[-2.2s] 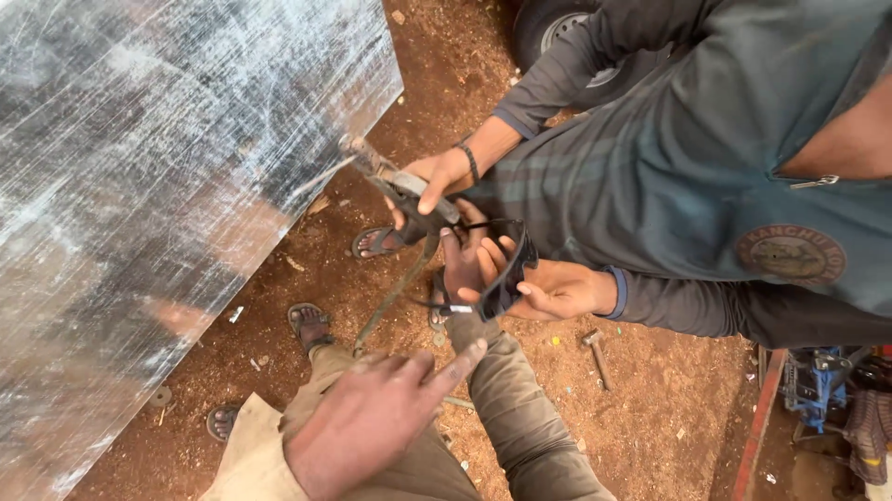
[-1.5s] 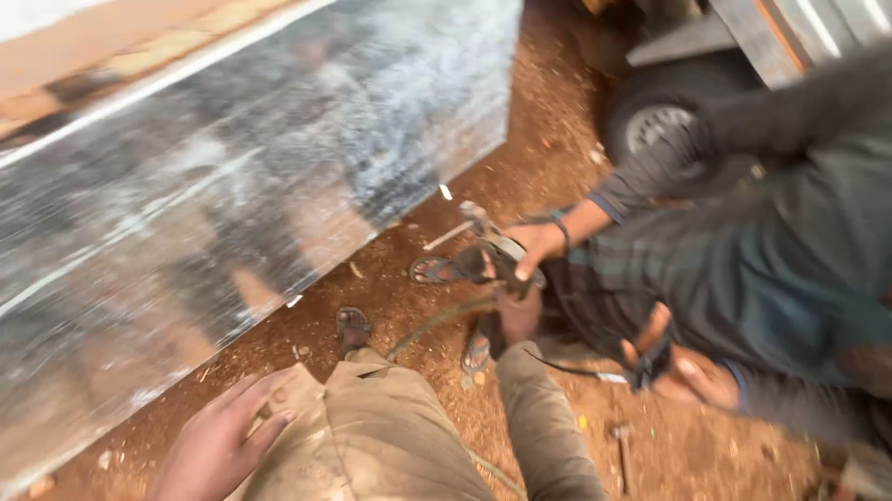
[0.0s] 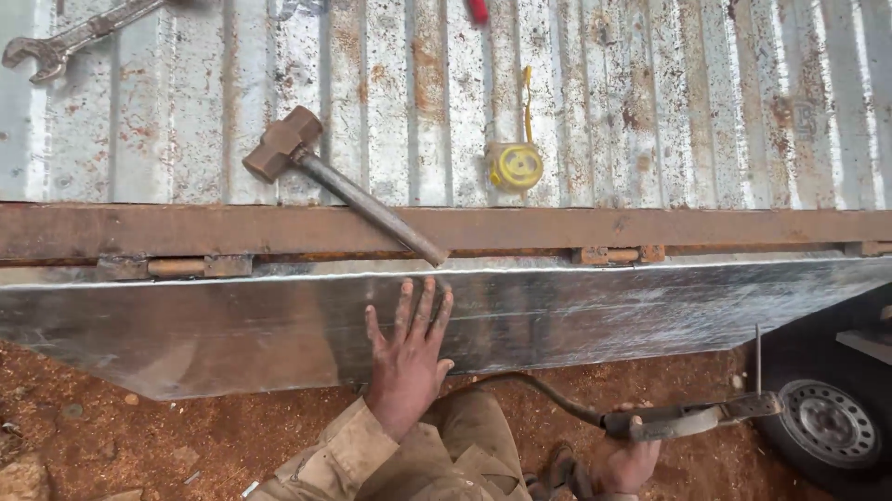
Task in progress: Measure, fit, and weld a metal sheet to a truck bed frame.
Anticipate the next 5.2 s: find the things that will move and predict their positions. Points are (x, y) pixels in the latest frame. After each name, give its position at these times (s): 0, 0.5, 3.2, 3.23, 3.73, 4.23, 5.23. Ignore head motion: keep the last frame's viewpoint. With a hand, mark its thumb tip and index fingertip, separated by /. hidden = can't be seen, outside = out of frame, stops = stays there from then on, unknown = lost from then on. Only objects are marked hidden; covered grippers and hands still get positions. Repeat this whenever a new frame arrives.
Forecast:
welding electrode holder with cable: (683, 420) (629, 402) (847, 361) (857, 351) (879, 297) (739, 299) (723, 296)
metal-handled sledge hammer: (329, 177) (329, 177) (421, 415) (462, 441) (714, 407) (580, 403) (615, 409)
left hand: (456, 370)/(450, 292) (449, 351)/(446, 295) (375, 473)/(384, 463) (425, 494)/(434, 482) (704, 438)/(699, 446) (615, 478)/(612, 484) (657, 487)/(651, 486)
right hand: (641, 424)/(659, 406) (596, 401)/(610, 390) (859, 359)/(802, 360) (872, 355)/(815, 353) (887, 312)/(839, 299) (782, 306)/(737, 281) (770, 357)/(704, 274)

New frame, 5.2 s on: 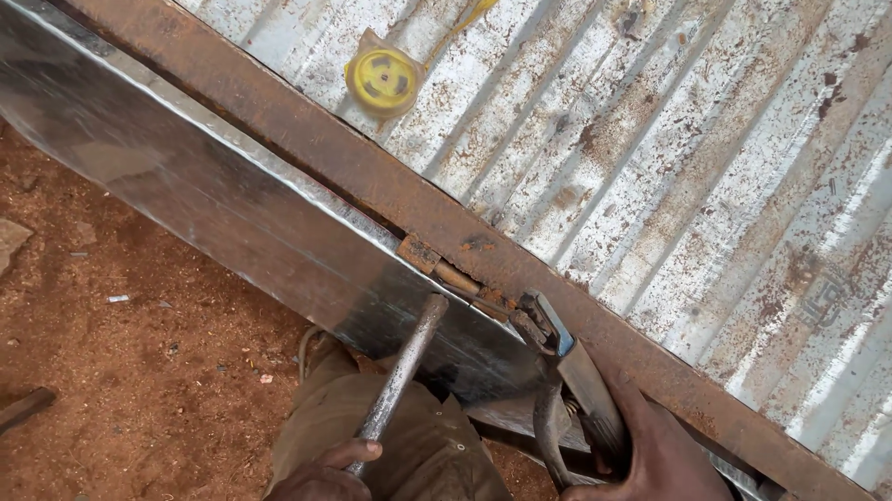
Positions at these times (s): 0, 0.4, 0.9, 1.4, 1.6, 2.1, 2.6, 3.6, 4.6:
welding electrode holder with cable: (583, 385) (577, 380) (570, 370) (565, 368) (571, 372) (570, 372) (571, 375) (573, 374) outside
metal-handled sledge hammer: (385, 404) (381, 403) (377, 398) (377, 401) (378, 404) (378, 406) (376, 408) (374, 409) (314, 359)
left hand: (346, 500)/(349, 497) outside/(356, 489) (356, 497)/(350, 491) (369, 500)/outside outside outside outside outside (307, 398)/(292, 408)
right hand: (561, 482)/(592, 351) (553, 483)/(587, 355) (554, 473)/(582, 336) (556, 473)/(576, 342) (560, 480)/(584, 341) (551, 476)/(585, 343) (555, 483)/(584, 347) (564, 475)/(584, 355) outside

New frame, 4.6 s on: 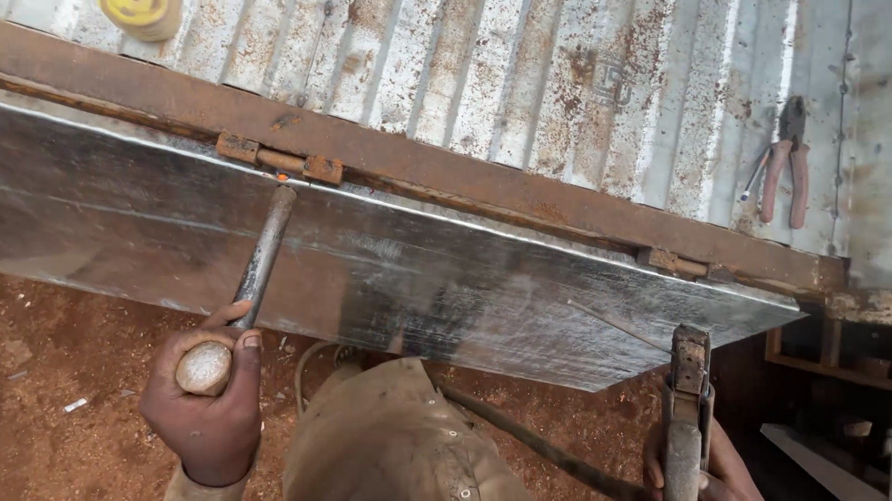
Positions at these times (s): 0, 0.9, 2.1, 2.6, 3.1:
welding electrode holder with cable: (686, 424) outside (763, 377) (794, 377) (802, 417)
metal-handled sledge hammer: (248, 295) (619, 413) (575, 425) (578, 434) (651, 408)
left hand: (255, 333)/(243, 343) (626, 471)/(616, 473) outside outside (672, 460)/(672, 467)
right hand: (686, 456)/(668, 386) outside/(835, 490) (797, 408)/(764, 353) (822, 399)/(789, 339) (829, 439)/(796, 373)

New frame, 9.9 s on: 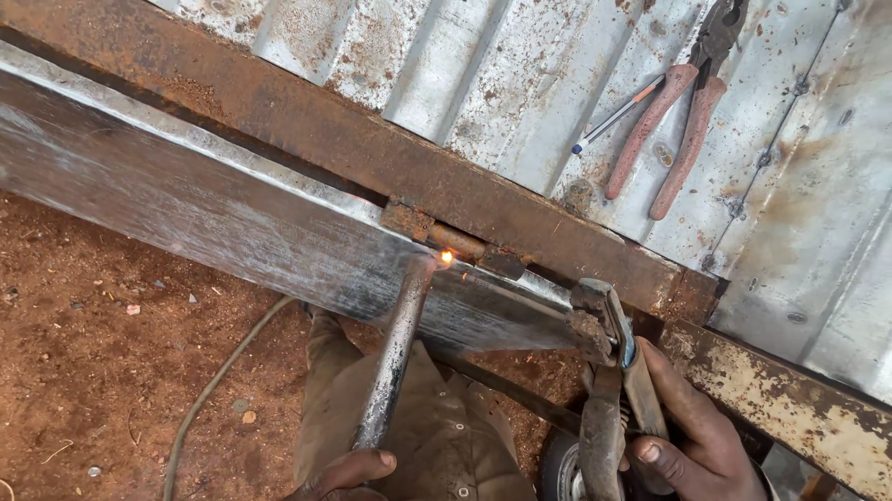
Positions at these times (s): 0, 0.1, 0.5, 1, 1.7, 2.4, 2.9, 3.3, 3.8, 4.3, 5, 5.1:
welding electrode holder with cable: (620, 390) (618, 398) (510, 465) (162, 478) outside outside outside outside outside outside outside outside
metal-handled sledge hammer: hidden (388, 384) (281, 386) (204, 271) outside outside outside outside outside outside outside outside
right hand: (642, 431)/(640, 348) (635, 435)/(639, 354) (525, 468)/(526, 382) (308, 472)/(310, 371) outside outside outside outside outside outside outside outside

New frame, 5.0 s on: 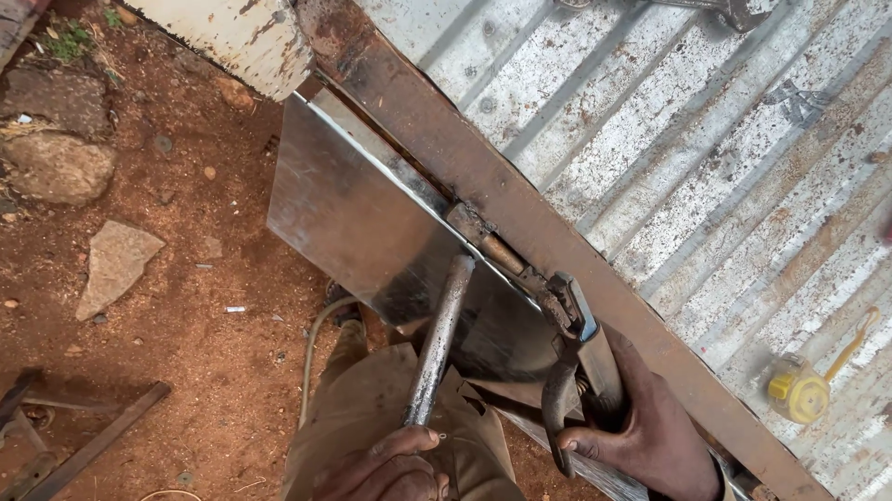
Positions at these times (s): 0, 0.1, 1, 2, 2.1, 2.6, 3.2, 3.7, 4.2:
welding electrode holder with cable: (591, 356) (590, 358) (823, 433) outside stops
metal-handled sledge hammer: (431, 369) (433, 366) (432, 396) (311, 333) (321, 346) (496, 401) (787, 472) (788, 463) (788, 463)
left hand: (445, 470)/(419, 484) (447, 470)/(420, 487) (422, 452)/(413, 463) (286, 361)/(281, 350) (293, 356)/(291, 343) (334, 273)/(356, 226) (345, 363)/(363, 316) (306, 51)/(287, 16) (316, 82)/(312, 78)
right hand: (564, 445)/(596, 323) (563, 442)/(597, 324) (694, 390)/(801, 399) (579, 432)/(648, 449) (397, 426)/(458, 401) (459, 406)/(467, 421) outside/(753, 483) (455, 349)/(479, 330) (285, 129)/(334, 63)

